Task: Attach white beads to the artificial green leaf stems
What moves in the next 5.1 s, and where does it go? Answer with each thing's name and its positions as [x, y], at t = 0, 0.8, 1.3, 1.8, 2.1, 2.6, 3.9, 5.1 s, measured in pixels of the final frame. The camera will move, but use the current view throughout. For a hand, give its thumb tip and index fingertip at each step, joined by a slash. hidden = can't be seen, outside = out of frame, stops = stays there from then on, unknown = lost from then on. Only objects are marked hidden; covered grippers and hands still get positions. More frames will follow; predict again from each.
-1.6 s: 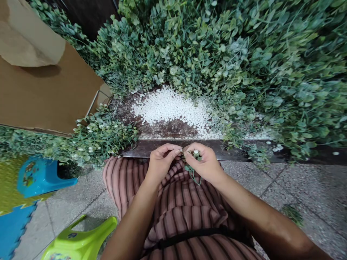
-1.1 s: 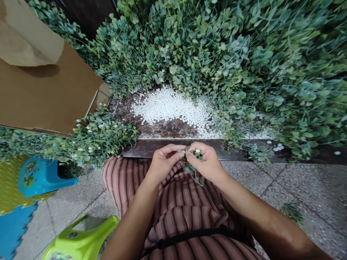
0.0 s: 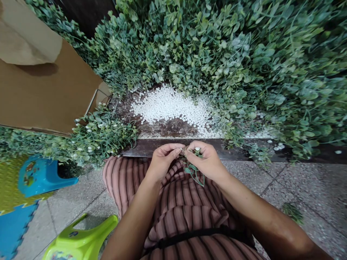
green artificial leaf sprig: [192, 167] [193, 168] [193, 160] [193, 161] [191, 163] [198, 161] [192, 162] [197, 167]
left hand: [183, 150]/[182, 148] [187, 151]/[185, 151] [187, 153]/[188, 151] [188, 149]/[188, 150] [185, 145]/[180, 137] [143, 125]/[143, 121] [178, 134]/[176, 134] [188, 145]/[184, 145]
right hand: [186, 152]/[190, 157] [185, 153]/[190, 158] [190, 145]/[189, 150] [184, 147]/[185, 143] [180, 146]/[177, 144] [193, 140]/[190, 147] [186, 142]/[185, 150] [186, 146]/[188, 154]

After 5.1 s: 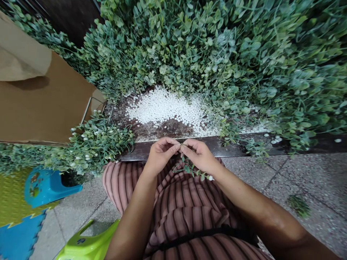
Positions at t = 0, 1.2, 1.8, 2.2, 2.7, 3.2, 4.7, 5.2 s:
green artificial leaf sprig: [192, 168] [192, 169] [193, 169] [193, 170] [193, 170] [194, 173] [176, 159] [102, 177]
left hand: [182, 147]/[178, 146] [179, 149]/[177, 146] [180, 149]/[176, 147] [180, 150]/[178, 147] [181, 152]/[178, 151] [183, 154]/[179, 154] [161, 153]/[162, 144] [80, 174]/[74, 166]
right hand: [180, 147]/[183, 154] [179, 149]/[183, 158] [179, 149]/[184, 157] [179, 150]/[184, 157] [179, 151]/[186, 158] [178, 153]/[184, 162] [160, 136]/[164, 145] [162, 131]/[160, 133]

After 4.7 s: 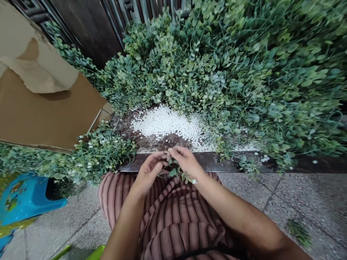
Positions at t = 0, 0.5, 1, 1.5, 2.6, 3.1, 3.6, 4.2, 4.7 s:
green artificial leaf sprig: [177, 170] [106, 185] hidden hidden hidden hidden hidden hidden hidden
green artificial leaf sprig: hidden hidden hidden hidden [209, 133] [183, 142] [184, 141] [179, 147] [180, 143]
left hand: [164, 163]/[164, 156] [87, 180]/[82, 171] [152, 182]/[153, 178] unknown
right hand: [164, 148]/[167, 157] [166, 144]/[164, 146] [204, 145]/[202, 141] [206, 148]/[205, 140] [212, 142]/[214, 140] [189, 142]/[190, 145] [184, 143]/[187, 145] [179, 142]/[179, 148] [178, 142]/[179, 147]

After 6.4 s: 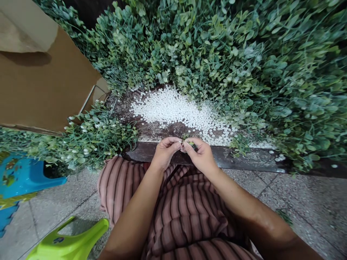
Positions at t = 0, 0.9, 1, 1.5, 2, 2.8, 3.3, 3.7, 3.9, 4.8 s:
green artificial leaf sprig: [188, 142] [189, 144] [189, 144] [190, 146] [190, 147] [185, 147] [185, 144] [190, 145] [190, 150] [188, 150]
left hand: [182, 144]/[179, 142] [184, 146]/[180, 145] [184, 146]/[180, 145] [184, 144]/[182, 143] [187, 148]/[184, 148] [185, 145]/[180, 143] [190, 148]/[184, 147] [172, 138]/[172, 136] [163, 130]/[165, 127] [181, 142]/[179, 140]
right hand: [183, 144]/[183, 148] [184, 145]/[183, 152] [184, 145]/[183, 152] [184, 145]/[183, 150] [184, 149]/[185, 154] [186, 179]/[178, 163] [189, 139]/[189, 139] [194, 141]/[193, 142] [192, 139]/[192, 140] [185, 144]/[184, 146]

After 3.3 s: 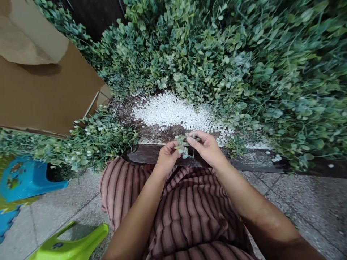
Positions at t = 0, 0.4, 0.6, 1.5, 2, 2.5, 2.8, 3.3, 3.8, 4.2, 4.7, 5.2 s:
green artificial leaf sprig: [183, 145] [187, 145] [188, 150] [185, 150] [186, 152] stops
left hand: [187, 148]/[182, 148] [171, 140]/[171, 137] [163, 132]/[164, 129] [179, 143]/[178, 141] [180, 143]/[179, 143] [180, 144]/[179, 143] [179, 144]/[179, 143] [180, 144]/[179, 143] [180, 144]/[181, 143] [181, 143]/[181, 142] [183, 147]/[182, 144] [182, 146]/[181, 145]
right hand: [186, 140]/[187, 140] [191, 142]/[191, 143] [189, 140]/[190, 141] [183, 145]/[182, 147] [184, 146]/[184, 149] [184, 146]/[184, 149] [184, 147]/[184, 149] [184, 146]/[185, 148] [184, 147]/[184, 149] [183, 145]/[182, 149] [183, 147]/[183, 150] [184, 148]/[185, 152]

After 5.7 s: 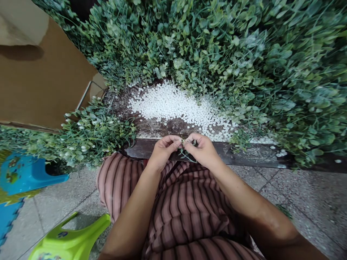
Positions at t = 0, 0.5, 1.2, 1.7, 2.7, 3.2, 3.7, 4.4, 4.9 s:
green artificial leaf sprig: [187, 149] [187, 150] [187, 151] [186, 152] [188, 151] [187, 151] [185, 151] [191, 141] [191, 151]
left hand: [183, 142]/[181, 141] [183, 143]/[182, 142] [184, 144]/[182, 142] [184, 144]/[181, 143] [187, 150]/[184, 145] unknown

